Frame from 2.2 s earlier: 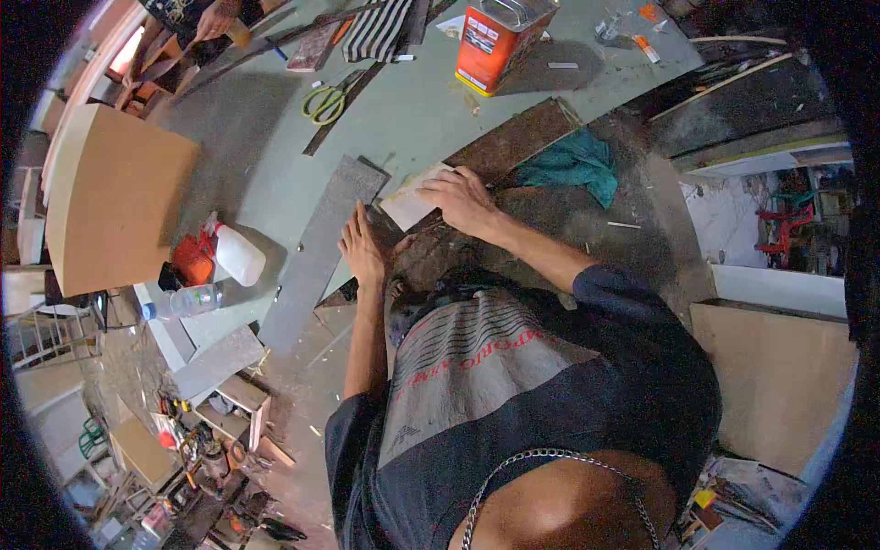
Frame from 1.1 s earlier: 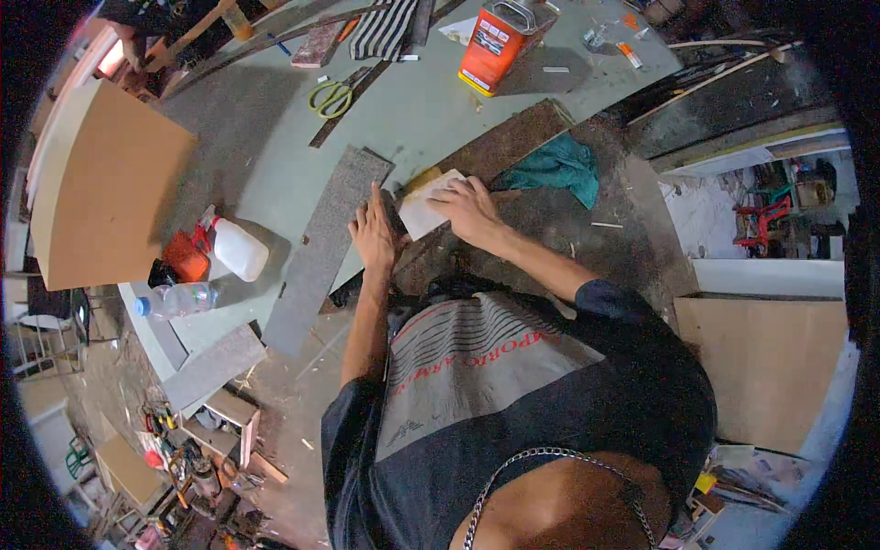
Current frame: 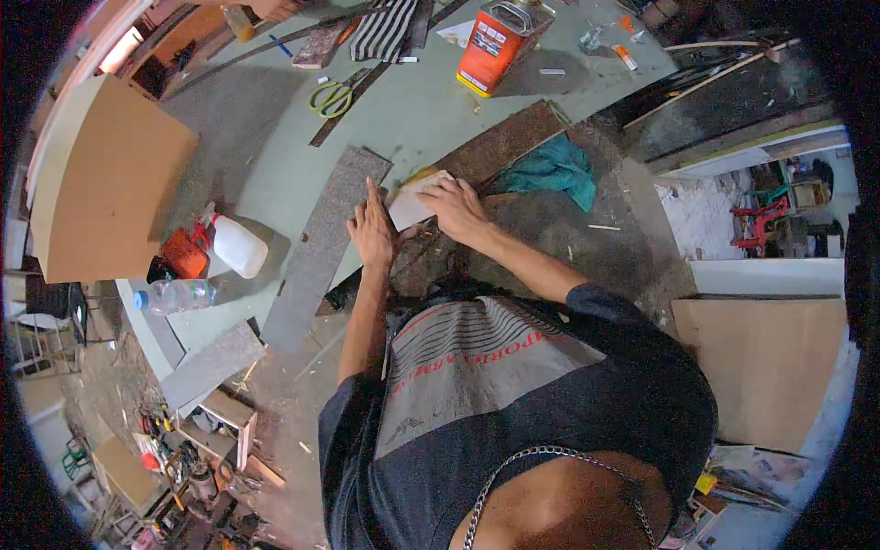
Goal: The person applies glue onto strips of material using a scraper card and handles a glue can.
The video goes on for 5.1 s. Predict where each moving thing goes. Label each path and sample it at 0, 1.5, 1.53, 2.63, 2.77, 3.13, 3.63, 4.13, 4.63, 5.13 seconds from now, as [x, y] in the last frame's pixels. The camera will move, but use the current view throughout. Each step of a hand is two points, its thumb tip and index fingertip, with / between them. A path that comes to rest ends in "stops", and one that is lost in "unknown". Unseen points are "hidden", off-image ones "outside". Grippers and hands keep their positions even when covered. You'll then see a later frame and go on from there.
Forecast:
glue-stained white scraper card: [417, 201] [442, 169] [440, 171] [431, 188] [433, 192] [429, 188] [428, 192] [427, 200] [497, 235] [555, 198]
left hand: [383, 212]/[367, 181] [420, 229]/[384, 180] [421, 229]/[385, 180] [426, 238]/[379, 178] [422, 240]/[380, 179] [416, 233]/[375, 177] [423, 233]/[375, 179] [394, 189]/[390, 163] [385, 189]/[382, 169] [416, 190]/[397, 159]
right hand: [441, 210]/[420, 198] [469, 182]/[455, 166] [467, 181]/[454, 166] [465, 185]/[443, 178] [465, 188]/[443, 183] [466, 181]/[442, 180] [458, 188]/[436, 184] [456, 195]/[435, 191] [519, 237]/[514, 227] [550, 211]/[555, 192]

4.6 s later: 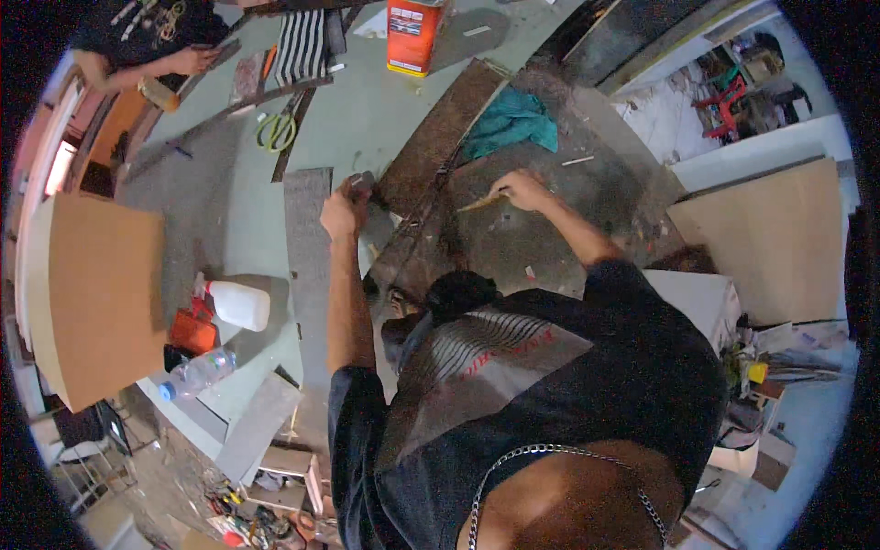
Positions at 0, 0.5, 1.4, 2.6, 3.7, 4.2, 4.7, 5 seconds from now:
glue-stained white scraper card: [483, 202] [526, 148] [529, 105] [436, 146] [460, 110] [427, 132] [405, 181] [401, 179]
dark brown laminate strip: [437, 136] [453, 128] [445, 137] [239, 198] stops
long grey laminate strip: [308, 275] [308, 275] [308, 275] [314, 269] [355, 247] stops
left hand: [361, 195]/[351, 177] [391, 185]/[362, 162] [418, 226]/[372, 194] [340, 235]/[283, 221] [406, 214]/[357, 186] [386, 251]/[337, 211] [387, 251]/[344, 213] [384, 249]/[346, 213]
right hand: [504, 196]/[496, 189] [525, 162]/[524, 142] [534, 118]/[531, 100] [444, 163]/[436, 131] [471, 124]/[457, 102] [440, 143]/[429, 121] [435, 178]/[409, 177] [424, 182]/[401, 179]

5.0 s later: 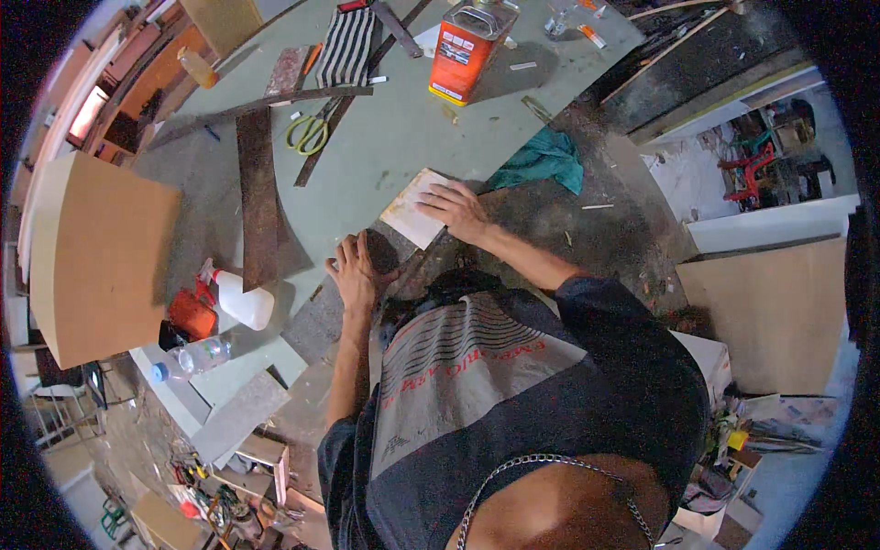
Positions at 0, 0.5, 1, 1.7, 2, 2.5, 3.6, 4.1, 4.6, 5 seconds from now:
glue-stained white scraper card: [421, 208] [423, 212] [435, 243] [502, 234] [468, 204] [447, 201] [453, 237] [472, 178] [469, 178] [460, 183]
long grey laminate strip: [369, 268] [369, 264] [368, 269] [383, 259] [383, 254] [381, 258] [385, 257] [378, 259] stops
left hand: [393, 273]/[361, 232] [396, 273]/[363, 233] [396, 274]/[368, 232] [409, 268]/[380, 225] stops
right hand: [442, 214]/[420, 207] [443, 218]/[421, 210] [455, 252]/[436, 242] [529, 257]/[506, 237] [504, 211]/[479, 194] [470, 205]/[447, 198] [482, 252]/[464, 236] [498, 196]/[485, 177] [492, 186]/[485, 177] [487, 191]/[469, 179]

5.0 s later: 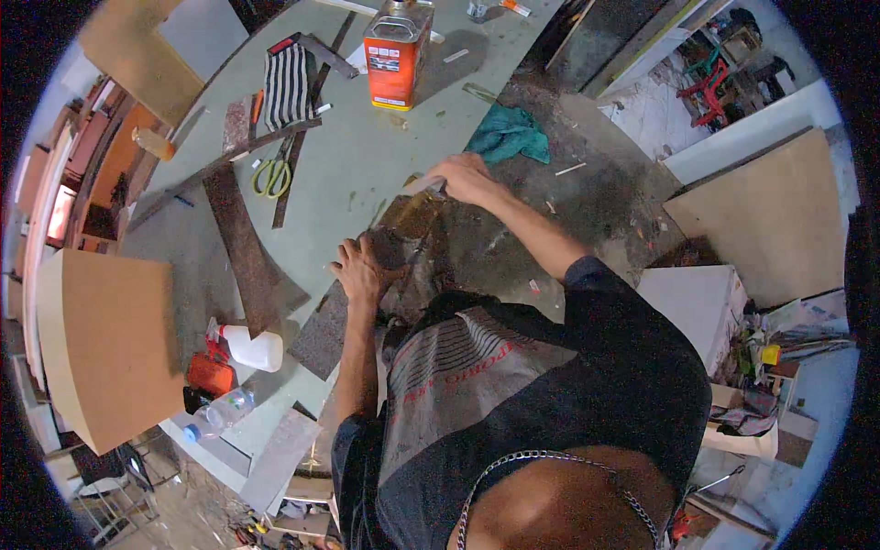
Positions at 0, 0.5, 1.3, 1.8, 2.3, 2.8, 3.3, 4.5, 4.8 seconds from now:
glue-stained white scraper card: [424, 183] [410, 193] [407, 196] [427, 201] [466, 216] [414, 217] [398, 219] [400, 206] [397, 239]
left hand: [401, 273]/[363, 237] [397, 272]/[363, 239] [400, 276]/[367, 239] [401, 278]/[367, 240] [403, 274]/[363, 238] [380, 305]/[333, 269] [372, 316]/[332, 280] stops
right hand: [451, 183]/[431, 177] [433, 187]/[415, 183] [434, 192]/[415, 192] [454, 185]/[435, 190] [494, 213]/[479, 209] [448, 217]/[420, 212] [419, 218]/[399, 217] [432, 208]/[410, 196] [427, 220]/[406, 224]

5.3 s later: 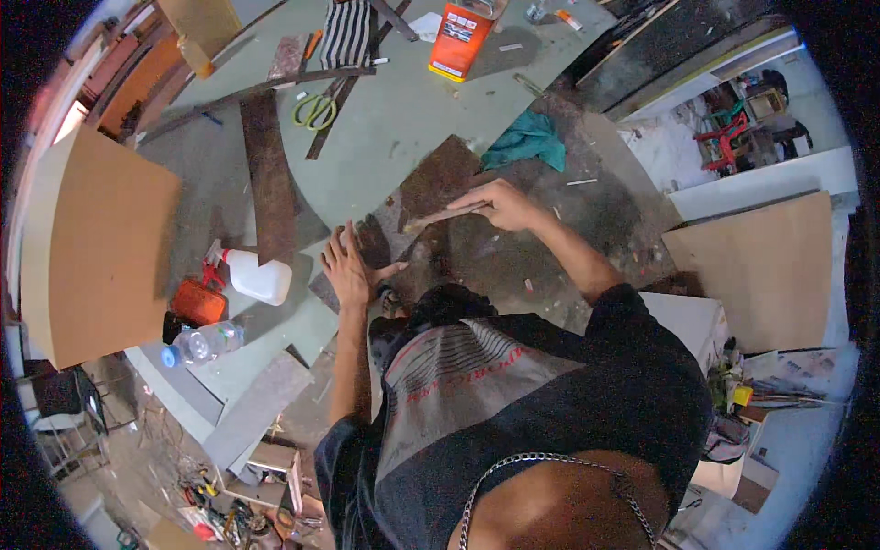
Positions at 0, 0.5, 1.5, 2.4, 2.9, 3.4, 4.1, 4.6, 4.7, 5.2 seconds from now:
glue-stained white scraper card: [445, 214] [411, 203] [410, 226] [447, 258] [393, 232] [385, 238] [395, 247] [380, 224] [368, 241] [427, 282]
left hand: [398, 267]/[349, 225] [375, 295]/[330, 257] [372, 290]/[330, 256] [371, 292]/[329, 257] [362, 291]/[311, 262] [360, 300]/[317, 269] stops
right hand: [482, 214]/[454, 209] [440, 203]/[414, 199] [447, 233]/[418, 223] [468, 240]/[449, 243] [428, 237]/[398, 228] [411, 239]/[386, 234] [434, 255]/[411, 239] [409, 223]/[392, 212] [402, 234]/[381, 226] [460, 276]/[445, 274]

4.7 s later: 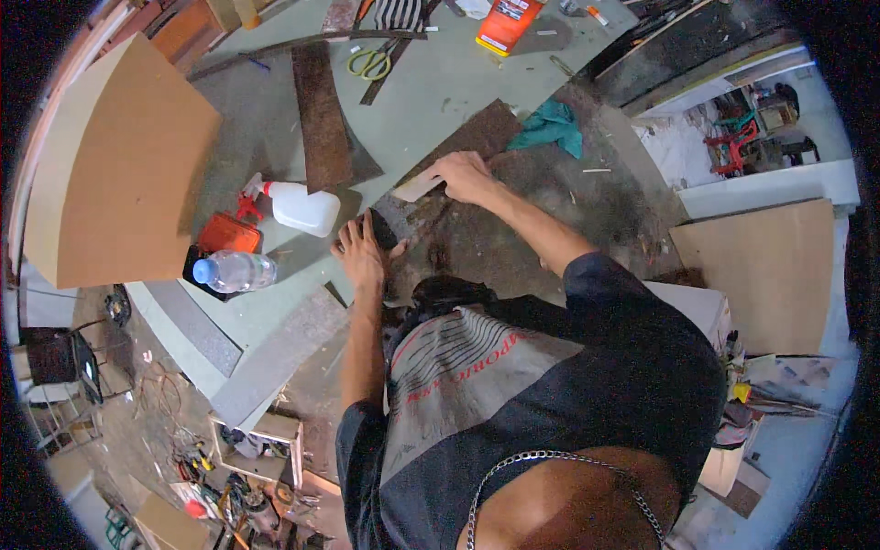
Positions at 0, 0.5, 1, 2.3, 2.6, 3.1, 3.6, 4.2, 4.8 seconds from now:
glue-stained white scraper card: [417, 186] [471, 230] [419, 206] [397, 218] [394, 225] [420, 235] [441, 205] [398, 212] [446, 236]
left hand: [405, 246]/[365, 212] [402, 242]/[364, 209] [395, 248]/[372, 223] [387, 272]/[384, 259] [388, 271]/[383, 260] [381, 274]/[384, 260] [386, 270]/[385, 255] [396, 276]/[391, 256] [398, 274]/[393, 251]
right hand: [451, 181]/[431, 172] [504, 226]/[488, 223] [456, 213]/[431, 200] [419, 224]/[400, 214] [416, 231]/[395, 221] [445, 242]/[425, 231] [479, 218]/[456, 200] [436, 203]/[414, 197] [465, 218]/[448, 221]

